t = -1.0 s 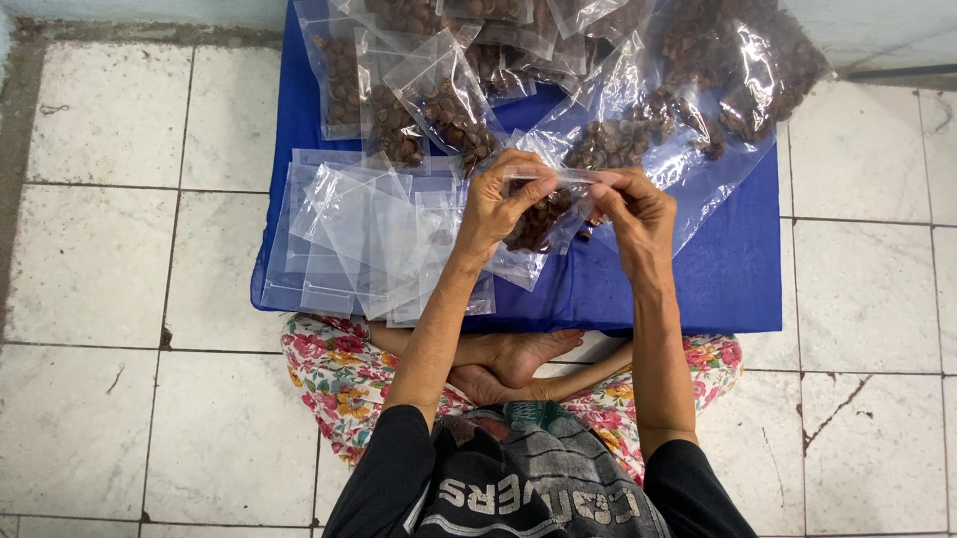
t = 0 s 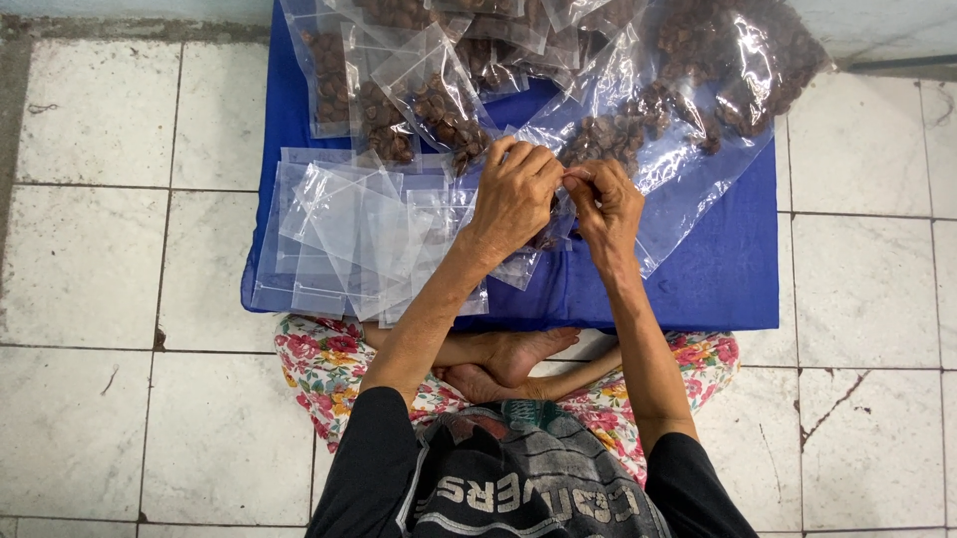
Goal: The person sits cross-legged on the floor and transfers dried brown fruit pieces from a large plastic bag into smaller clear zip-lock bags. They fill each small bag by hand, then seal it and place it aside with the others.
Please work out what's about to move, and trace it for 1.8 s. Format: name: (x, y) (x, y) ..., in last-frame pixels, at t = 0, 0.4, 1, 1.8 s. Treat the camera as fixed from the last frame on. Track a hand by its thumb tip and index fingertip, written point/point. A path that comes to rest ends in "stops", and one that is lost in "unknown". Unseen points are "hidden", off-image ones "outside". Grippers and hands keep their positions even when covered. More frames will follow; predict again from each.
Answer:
left hand: (559, 173)/(554, 178) (549, 180)/(545, 179) (547, 174)/(543, 176) (541, 161)/(545, 165)

